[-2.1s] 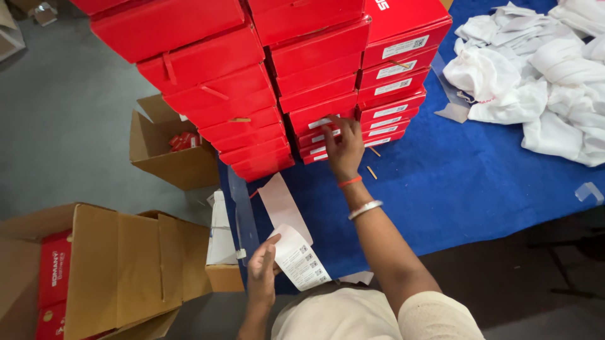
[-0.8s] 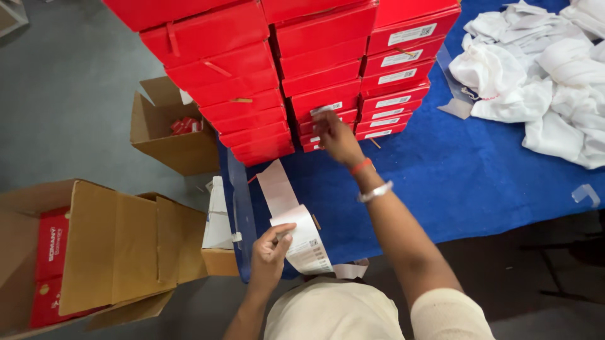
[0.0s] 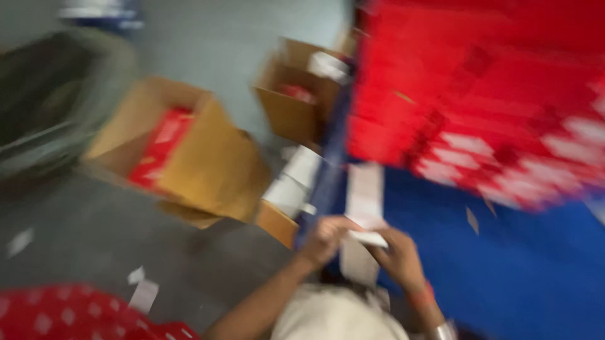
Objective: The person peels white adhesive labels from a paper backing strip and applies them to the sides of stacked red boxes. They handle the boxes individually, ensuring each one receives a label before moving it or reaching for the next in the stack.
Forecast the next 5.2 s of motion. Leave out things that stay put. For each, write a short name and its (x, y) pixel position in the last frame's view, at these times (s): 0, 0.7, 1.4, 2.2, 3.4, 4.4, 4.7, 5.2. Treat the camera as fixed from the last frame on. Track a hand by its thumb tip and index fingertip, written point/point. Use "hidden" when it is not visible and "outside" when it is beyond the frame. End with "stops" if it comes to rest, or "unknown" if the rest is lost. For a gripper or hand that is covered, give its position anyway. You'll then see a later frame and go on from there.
white label backing strip: (364, 241) (364, 246) (345, 240) (352, 234) (340, 237) (360, 224) (349, 227) (346, 231)
white QR code label: hidden hidden hidden hidden (484, 112) (500, 109) stops
white QR code label: hidden hidden hidden hidden hidden hidden (495, 123) (513, 91)
left hand: (351, 225)/(361, 228) (357, 227)/(366, 223) (336, 219)/(343, 217) (346, 204)/(351, 202) (333, 219)/(333, 206) (335, 196)/(348, 194) (327, 197)/(337, 194) (325, 205)/(334, 202)
right hand: (368, 242)/(369, 230) (387, 243)/(391, 240) (465, 128)/(475, 132) (354, 238)/(362, 202) (486, 119)/(502, 130) (375, 221)/(379, 214) (470, 131)/(483, 136) (505, 97)/(519, 108)

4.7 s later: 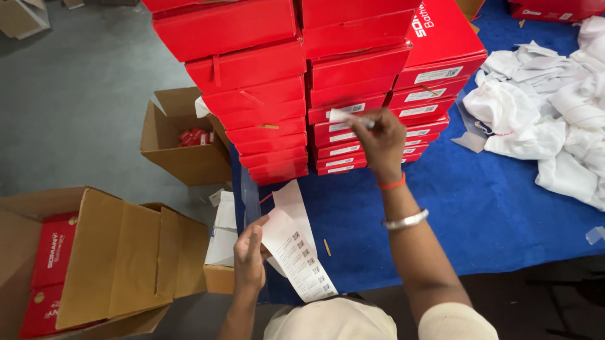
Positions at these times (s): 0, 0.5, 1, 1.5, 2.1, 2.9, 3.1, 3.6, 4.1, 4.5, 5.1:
white QR code label: (349, 118) (350, 84) (335, 101) stops
white QR code label: hidden hidden hidden hidden (355, 97) (345, 83) stops
left hand: (256, 228)/(268, 219) (258, 236)/(268, 228) (277, 235)/(281, 224) (277, 231)/(291, 228) (261, 233)/(269, 221) (272, 238)/(272, 224) (271, 228)/(276, 217) (259, 226)/(278, 214) (277, 240)/(297, 232) (272, 233)/(291, 225) (265, 227)/(284, 217)
right hand: (349, 122)/(360, 123) (362, 86)/(376, 92) (375, 113)/(378, 103) (309, 245)/(303, 237) (359, 93)/(373, 96) (309, 125)/(309, 120) (296, 251)/(288, 210) (305, 246)/(302, 236) (307, 247)/(302, 223) (306, 244)/(305, 236) (298, 241)/(294, 224)

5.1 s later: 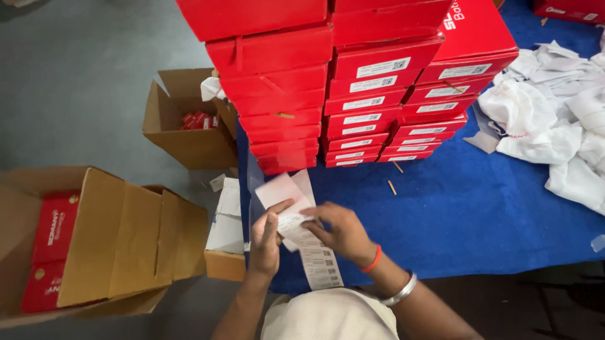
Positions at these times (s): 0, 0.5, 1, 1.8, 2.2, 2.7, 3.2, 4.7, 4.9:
white label backing strip: (299, 225) (302, 238) (305, 234) (299, 237) (299, 235) (303, 230) (302, 231) (303, 228) (305, 227)
white QR code label: (295, 220) (387, 79) (389, 23) (384, 11) stops
white QR code label: hidden hidden hidden hidden hidden (407, 56) outside outside outside
left hand: (271, 215)/(289, 205) (270, 220)/(287, 208) (270, 218)/(288, 209) (279, 217)/(284, 209) (270, 215)/(285, 209) (283, 220)/(276, 202) (284, 221)/(277, 205) (283, 220)/(294, 202) (269, 213)/(285, 195)
right hand: (303, 230)/(301, 213) (381, 94)/(400, 80) (370, 33)/(388, 30) (306, 225)/(308, 180) (308, 239)/(306, 229) (402, 59)/(430, 56) outside (314, 227)/(314, 220) (340, 180)/(346, 183)

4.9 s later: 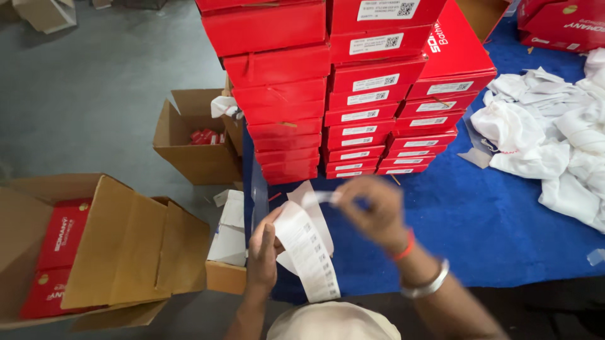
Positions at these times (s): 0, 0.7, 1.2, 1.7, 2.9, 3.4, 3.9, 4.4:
white label backing strip: (302, 241) (297, 246) (302, 247) (296, 247) (267, 275) (94, 256) (126, 292) (212, 287)
left hand: (268, 226)/(284, 210) (268, 230)/(280, 218) (279, 232)/(291, 223) (284, 240)/(283, 225) (266, 287)/(267, 273) (56, 272)/(52, 261) (98, 286)/(110, 275) (194, 283)/(218, 280)
right hand: (336, 195)/(342, 197) outside (301, 48)/outside (322, 172)/(334, 139) (399, 316)/(379, 301) outside/(224, 339) outside/(154, 331) (218, 294)/(218, 271)

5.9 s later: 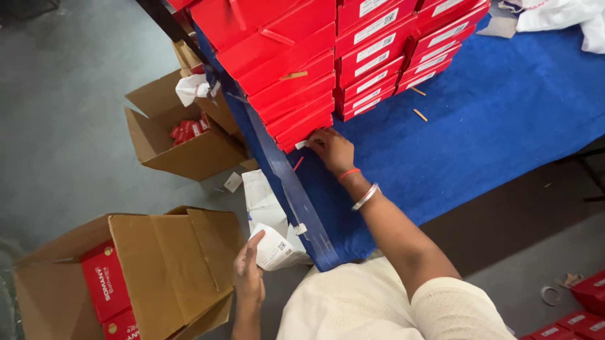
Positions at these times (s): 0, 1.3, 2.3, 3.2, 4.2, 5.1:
white label backing strip: (274, 247) (283, 243) (273, 231) (266, 225) (262, 224) (260, 225)
white QR code label: (303, 144) (299, 132) stops
white QR code label: hidden hidden (298, 177) (295, 122) stops
white QR code label: hidden hidden hidden hidden (293, 155) (296, 113)
left hand: (248, 245)/(262, 235) (267, 224)/(275, 219) (245, 223)/(255, 212) (256, 221)/(251, 208) (235, 216)/(243, 205) (242, 216)/(236, 204)
right hand: (307, 143)/(311, 142) (288, 245)/(280, 213) (305, 178)/(312, 169) (271, 161)/(270, 155) (295, 160)/(299, 152) (254, 175)/(252, 168)

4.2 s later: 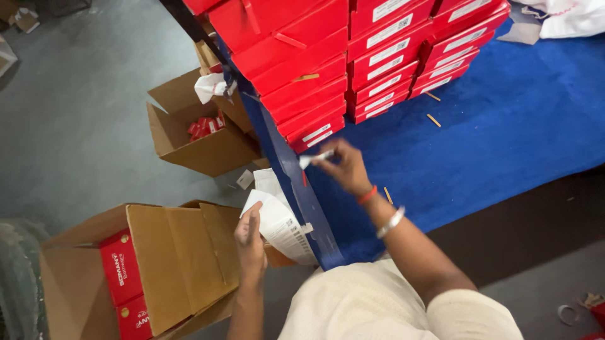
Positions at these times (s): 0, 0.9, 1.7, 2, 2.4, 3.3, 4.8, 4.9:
white label backing strip: (279, 224) (277, 225) (279, 218) (279, 222) (279, 220) (280, 214) (271, 214) (268, 207)
white QR code label: (315, 159) (320, 116) stops
white QR code label: hidden hidden (301, 179) (313, 124) (317, 109) (317, 103) stops
left hand: (253, 214)/(261, 204) (260, 215)/(255, 203) (246, 205)/(257, 194) (250, 210)/(257, 199) (250, 212)/(257, 203) (253, 199)/(267, 190) (258, 206)/(255, 195) (252, 202)/(253, 192)
right hand: (315, 163)/(320, 155) (274, 176)/(273, 169) (307, 181)/(310, 177) (317, 126)/(321, 121) (333, 103)/(348, 106) (288, 217)/(286, 205) (277, 146)/(276, 128) (277, 192)/(268, 160)

